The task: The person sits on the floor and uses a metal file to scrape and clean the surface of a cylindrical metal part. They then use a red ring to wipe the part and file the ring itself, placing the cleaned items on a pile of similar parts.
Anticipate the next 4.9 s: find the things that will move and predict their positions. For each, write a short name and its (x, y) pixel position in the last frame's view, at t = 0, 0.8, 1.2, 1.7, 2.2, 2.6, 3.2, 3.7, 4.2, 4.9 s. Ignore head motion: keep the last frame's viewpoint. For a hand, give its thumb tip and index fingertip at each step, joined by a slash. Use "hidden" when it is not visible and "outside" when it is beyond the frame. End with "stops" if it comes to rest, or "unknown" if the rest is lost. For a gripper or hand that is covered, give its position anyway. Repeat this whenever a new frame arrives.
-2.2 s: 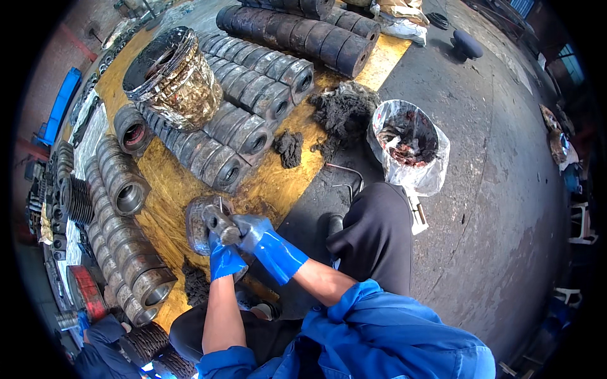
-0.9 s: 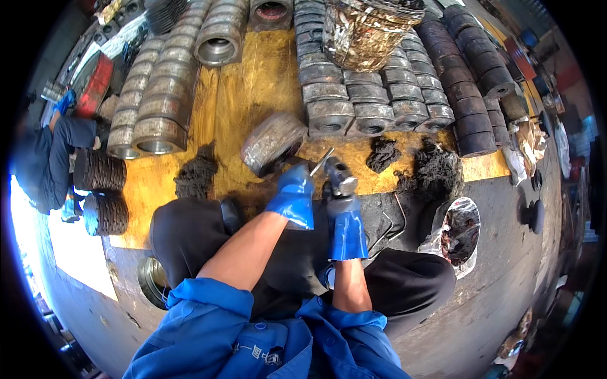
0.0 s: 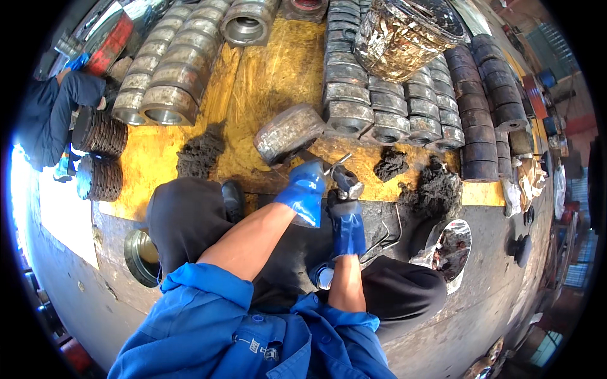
steel hammer: (346, 184) (388, 190) (355, 185) (339, 183) (330, 182) (360, 175) (448, 318) (354, 296) (423, 363) hidden
flat metal file with thin steel rod: (321, 165) (323, 166) (321, 164) (323, 166) (319, 164) (315, 169) (307, 154) (298, 151) (300, 153) (306, 170)
left hand: (320, 174)/(319, 171) (319, 174)/(318, 173) (315, 172)/(314, 168) (320, 174)/(321, 167) (312, 173)/(312, 170) (308, 176)/(308, 172) (303, 167)/(304, 166) (302, 162)/(302, 155) (311, 173)/(315, 163) (297, 174)/(296, 169)
right hand: (345, 184)/(349, 173) (362, 183)/(368, 174) (337, 184)/(343, 176) (328, 184)/(327, 171) (322, 189)/(327, 177) (349, 182)/(343, 174) (443, 313)/(439, 311) (353, 305)/(352, 308) (517, 270)/(516, 257) (314, 176)/(302, 186)

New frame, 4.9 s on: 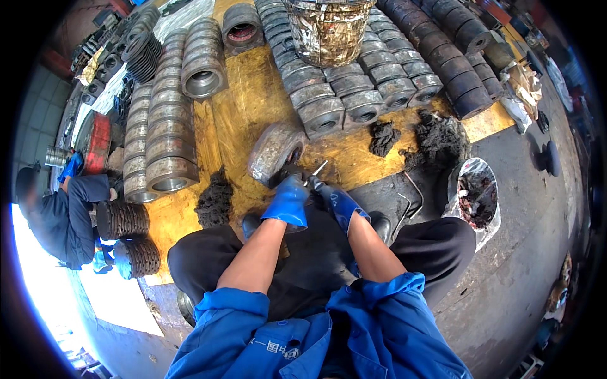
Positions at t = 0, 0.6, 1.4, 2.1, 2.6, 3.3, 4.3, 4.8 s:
flat metal file with thin steel rod: (308, 176) (305, 173) (310, 178) (313, 175) (332, 139) (246, 115) (307, 130) (332, 155)
red ring: (296, 155) (296, 155) (268, 150) (260, 143) (174, 79) (160, 92) (226, 105) (256, 158)
left hand: (303, 184)/(302, 179) (304, 187)/(304, 180) (254, 155)/(246, 143) (243, 149)/(240, 148) (168, 107)/(184, 100) (195, 113)/(200, 114) (226, 122)/(241, 122) (230, 154)/(229, 150)
right hand: (314, 178)/(308, 192) (305, 175)/(307, 183) (314, 174)/(311, 185) (316, 173)/(314, 187) (347, 150)/(340, 157) (303, 161)/(283, 156) (346, 144)/(327, 153) (367, 157)/(352, 171)

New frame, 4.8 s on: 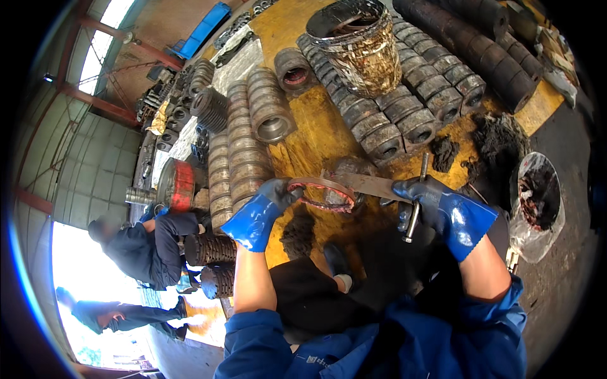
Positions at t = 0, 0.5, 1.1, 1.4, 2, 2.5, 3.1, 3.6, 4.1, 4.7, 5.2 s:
flat metal file with thin steel rod: (372, 187) (366, 187) (362, 171) (361, 184) (369, 172) (355, 181) (331, 191) (335, 191) (350, 181) (372, 167) (357, 179)
red ring: (322, 194) (333, 195) (305, 164) (295, 178) (305, 173) (303, 176) (313, 185) (316, 188) (316, 189) (303, 165) (289, 153)
left hand: (297, 194)/(297, 191) (307, 197)/(305, 193) (293, 181)/(295, 186) (284, 190)/(283, 192) (296, 185)/(293, 185) (292, 186)/(289, 184) (302, 193)/(296, 195) (301, 195)/(297, 198) (302, 197)/(296, 199) (289, 181)/(291, 178) (279, 174)/(281, 169)
right hand: (400, 184)/(393, 197) (394, 180)/(384, 196) (390, 195)/(385, 176) (387, 196)/(374, 183) (391, 185)/(383, 170) (391, 194)/(370, 182) (381, 210)/(352, 202) (381, 210)/(356, 199) (393, 195)/(374, 184) (398, 180)/(384, 169) (374, 192)/(368, 187)

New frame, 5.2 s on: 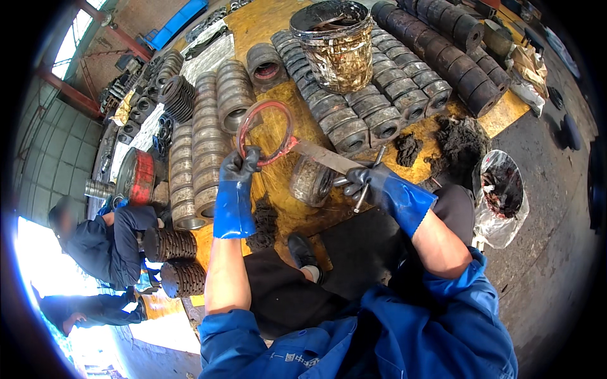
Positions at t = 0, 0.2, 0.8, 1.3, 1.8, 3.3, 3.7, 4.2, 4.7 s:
flat metal file with thin steel rod: (332, 161) (325, 163) (322, 151) (434, 83) (506, 208) (523, 208) (375, 102) (324, 123) (324, 122)
red ring: (266, 134) (261, 129) (239, 124) (252, 119) (248, 120) (201, 120) (209, 113) (259, 114) (288, 134)
left hand: (255, 153)/(256, 150) (252, 151)/(252, 145) (234, 147)/(238, 143) (257, 145)/(256, 142) (241, 144)/(244, 136) (209, 143)/(212, 134) (220, 136)/(225, 124) (259, 140)/(261, 132) (277, 150)/(278, 146)
right hand: (349, 173)/(342, 170) (344, 175)/(335, 175) (347, 161)/(331, 162) (471, 122)/(470, 121) (503, 224)/(503, 217) (509, 233)/(514, 224) (405, 117)/(387, 116) (350, 137)/(333, 138) (350, 141)/(338, 138)

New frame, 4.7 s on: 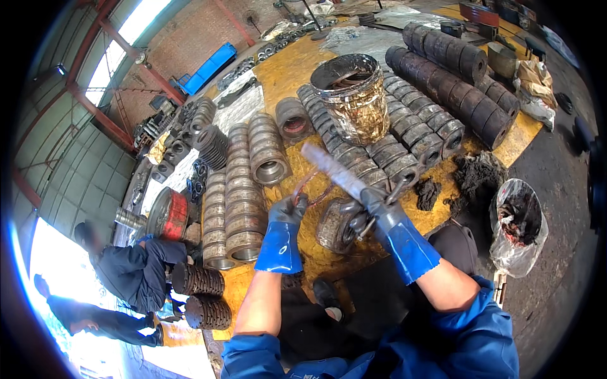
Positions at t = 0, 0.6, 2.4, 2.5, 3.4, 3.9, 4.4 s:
flat metal file with thin steel rod: (341, 176) (336, 201) (356, 190) (357, 190) (329, 216) (338, 198) (345, 186)
red ring: (313, 186) (300, 194) (305, 192) (307, 193) (309, 208) (281, 182) (277, 175)
left hand: (303, 201)/(304, 197) (291, 207)/(291, 207) (296, 208)/(297, 206) (296, 210)/(297, 208) (297, 217)/(295, 222) (275, 198)/(279, 196) (269, 196)/(272, 191)
right hand: (363, 192)/(354, 189) (381, 224)/(359, 204) (375, 204)/(368, 197) (374, 208)/(367, 197) (366, 235)/(343, 224) (364, 214)/(355, 204) (374, 202)/(360, 201)

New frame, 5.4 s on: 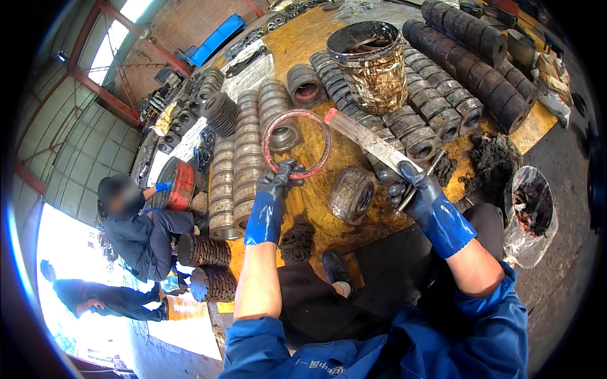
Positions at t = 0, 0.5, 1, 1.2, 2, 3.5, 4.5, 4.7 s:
flat metal file with thin steel rod: (370, 142) (368, 146) (363, 144) (365, 146) (357, 164) (365, 159) (345, 169) (346, 168)
red ring: (297, 145) (305, 150) (307, 150) (290, 141) (287, 143) (289, 136) (266, 136) (269, 136)
left hand: (290, 163)/(293, 162) (295, 166)/(300, 164) (296, 167)/(302, 166) (283, 164)/(289, 160) (282, 164)/(284, 158) (285, 164)/(288, 156) (270, 162)/(278, 153) (271, 162)/(279, 152)
right hand: (404, 162)/(389, 161) (397, 165)/(384, 163) (396, 164)/(382, 163) (398, 165)/(386, 163) (384, 176)/(375, 177) (399, 166)/(384, 170) (383, 178)/(366, 183) (385, 177)/(367, 182)

